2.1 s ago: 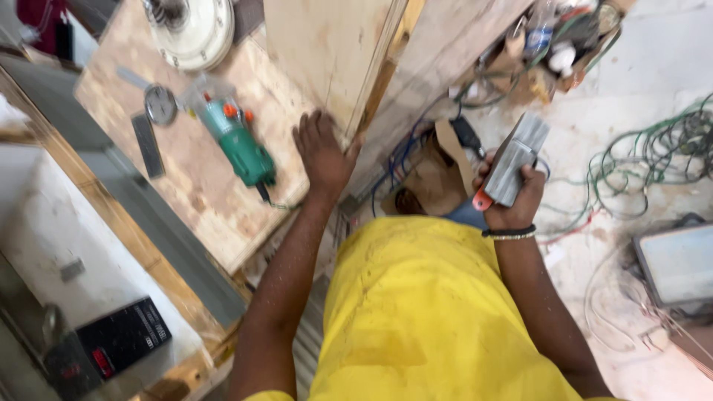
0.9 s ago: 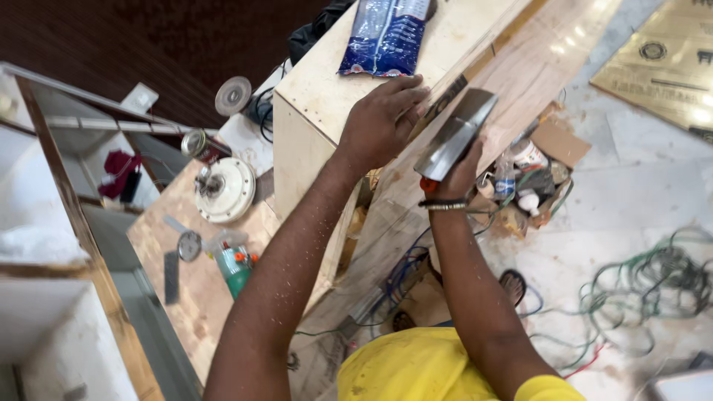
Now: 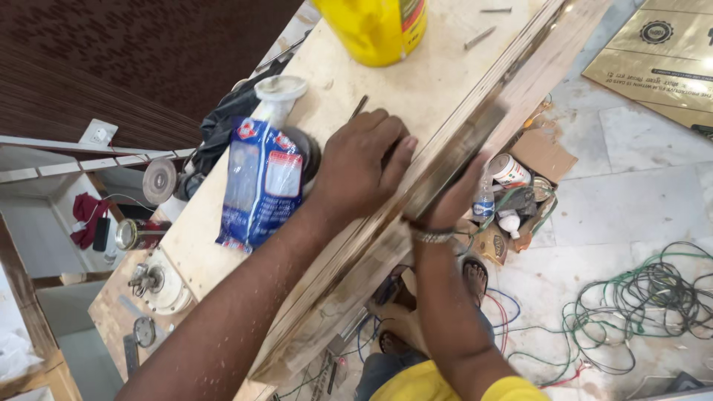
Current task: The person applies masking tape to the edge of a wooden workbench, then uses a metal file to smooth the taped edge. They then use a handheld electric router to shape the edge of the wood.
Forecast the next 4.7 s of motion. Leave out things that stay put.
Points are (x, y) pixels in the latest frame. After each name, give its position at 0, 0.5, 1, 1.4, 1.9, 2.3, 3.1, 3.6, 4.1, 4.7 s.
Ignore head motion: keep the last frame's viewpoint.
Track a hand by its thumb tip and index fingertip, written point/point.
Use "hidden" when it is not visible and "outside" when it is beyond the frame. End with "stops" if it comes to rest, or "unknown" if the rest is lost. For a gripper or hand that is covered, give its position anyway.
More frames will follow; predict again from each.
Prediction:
metal hand plane with orange handle: (455, 162) (423, 189) (471, 144) (518, 73) (476, 122) (421, 179) (404, 193) (419, 195) (473, 133) (514, 84)
left hand: (409, 144)/(395, 148) (403, 135)/(393, 142) (403, 138)/(393, 144) (402, 139)/(394, 146) (400, 133)/(392, 142) (400, 134)/(393, 144) (401, 128)/(393, 136) (404, 133)/(393, 140) (401, 135)/(390, 140) (399, 138)/(388, 142)
right hand: (487, 161)/(451, 152) (458, 188)/(433, 173) (500, 146)/(470, 142) (552, 76)/(515, 77) (507, 125)/(481, 119) (461, 166)/(457, 152) (420, 191)/(443, 178) (461, 184)/(437, 165) (509, 127)/(473, 119) (537, 91)/(507, 75)

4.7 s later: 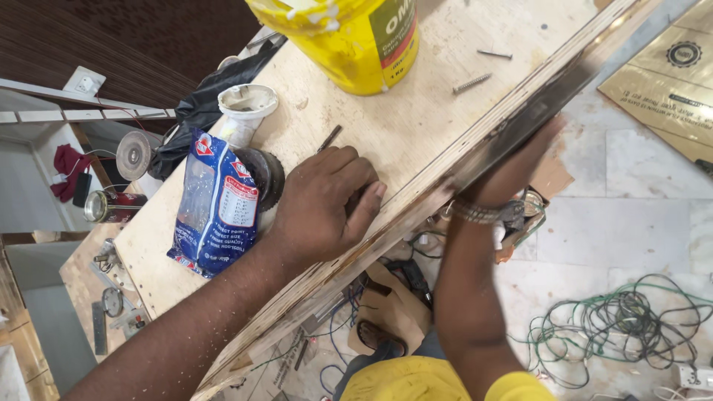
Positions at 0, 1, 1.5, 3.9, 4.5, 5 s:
metal hand plane with orange handle: (524, 120) (559, 249) (549, 243) (503, 134) (494, 144) (545, 92)
left hand: (378, 186)/(366, 188) (445, 223)/(449, 174) (450, 229)/(467, 198) (446, 124)/(425, 131) (446, 120)/(425, 128) (444, 127)/(424, 133)
right hand: (547, 135)/(519, 106) (609, 251)/(580, 224) (587, 244)/(550, 224) (538, 143)/(502, 126) (509, 152)/(488, 130) (559, 107)/(540, 103)

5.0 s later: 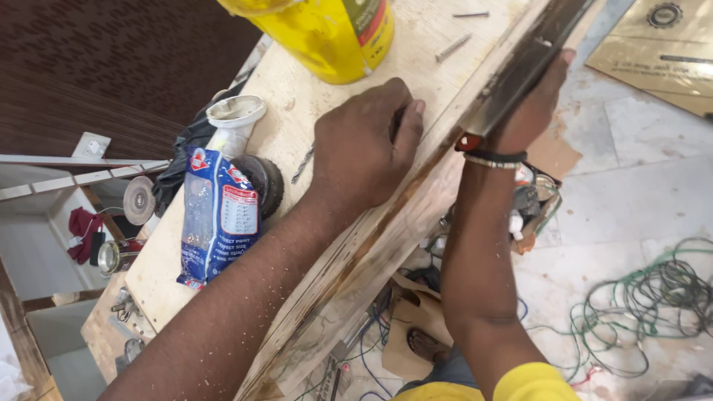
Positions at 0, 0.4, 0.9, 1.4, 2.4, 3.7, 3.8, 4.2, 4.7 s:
metal hand plane with orange handle: (521, 65) (369, 255) (398, 205) (530, 56) (562, 180) (581, 237) (580, 236) (575, 234) (506, 263)
left hand: (420, 105)/(403, 116) (422, 93)/(405, 106) (422, 92)/(407, 107) (419, 100)/(408, 114) (536, 76)/(527, 76) (525, 56)/(530, 28) (523, 71)/(536, 46) (495, 150)/(510, 131) (416, 220)/(428, 198)
right hand: (538, 76)/(520, 77) (418, 237)/(415, 212) (453, 187)/(431, 161) (567, 57)/(555, 41) (595, 169)/(567, 160) (617, 232)/(582, 222) (619, 229)/(584, 220) (613, 226)/(573, 213) (534, 255)/(497, 246)

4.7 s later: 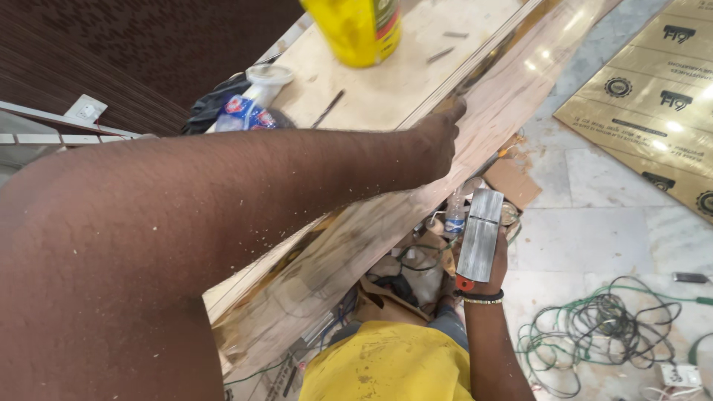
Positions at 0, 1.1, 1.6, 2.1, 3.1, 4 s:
metal hand plane with orange handle: (480, 235) (311, 244) (315, 240) (361, 205) (346, 223) (440, 124)
left hand: (411, 173)/(423, 159) (298, 185)/(286, 185) (302, 181)/(287, 181) stops
right hand: (504, 228)/(474, 220) (335, 242)/(325, 226) (357, 226)/(357, 205) (368, 198)/(370, 188) (381, 214)/(365, 198) (462, 131)/(442, 111)

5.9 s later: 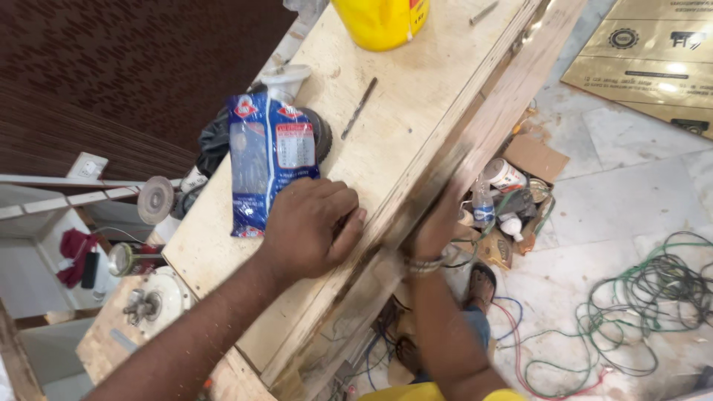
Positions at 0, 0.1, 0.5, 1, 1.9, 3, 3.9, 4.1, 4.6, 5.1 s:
metal hand plane with orange handle: (429, 192) (488, 116) (425, 217) (605, 118) (569, 250) (567, 164) (603, 123) (606, 104) (576, 30) (569, 35)
left hand: (360, 216)/(341, 222) (367, 219)/(350, 225) (373, 231)/(360, 231) (484, 316)/(472, 300) (346, 264)/(359, 230) (436, 187)/(441, 171) (570, 175)/(547, 154) (571, 157)/(554, 143) (552, 89)/(544, 75) (548, 90)/(540, 84)
right hand: (436, 180)/(457, 167) (524, 102)/(498, 85) (464, 198)/(452, 184) (629, 88)/(584, 81) (600, 238)/(554, 244) (635, 119)/(561, 157) (655, 33)/(564, 122) outside/(578, 87) (607, 24)/(584, 43) (603, 24)/(569, 45)

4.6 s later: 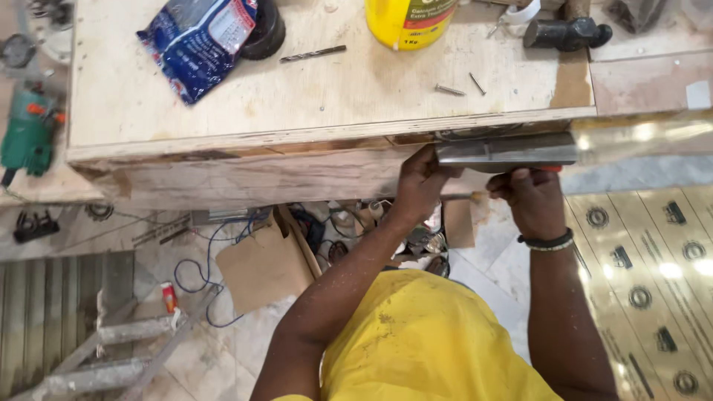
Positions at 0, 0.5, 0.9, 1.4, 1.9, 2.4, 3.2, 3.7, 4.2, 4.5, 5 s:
metal hand plane with orange handle: (506, 151) (493, 147) (373, 171) (523, 154) (364, 186) (425, 169) (286, 174) (451, 199) (566, 252) (573, 238) (601, 237)
left hand: (451, 171)/(456, 156) (443, 167)/(443, 157) (332, 180)/(330, 167) (471, 177)/(475, 162) (314, 204)/(312, 183) (369, 191)/(367, 176) (245, 183)/(246, 169) (368, 203)/(373, 180) (435, 173)/(452, 151) (466, 153)/(470, 144) (538, 141)/(546, 139)
right hand: (521, 170)/(504, 167) (510, 163)/(489, 155) (386, 179)/(378, 171) (544, 170)/(530, 149) (379, 191)/(380, 183) (445, 180)/(433, 172) (304, 186)/(296, 188) (479, 199)/(471, 180) (595, 262)/(582, 248) (603, 244)/(586, 229) (631, 243)/(614, 232)

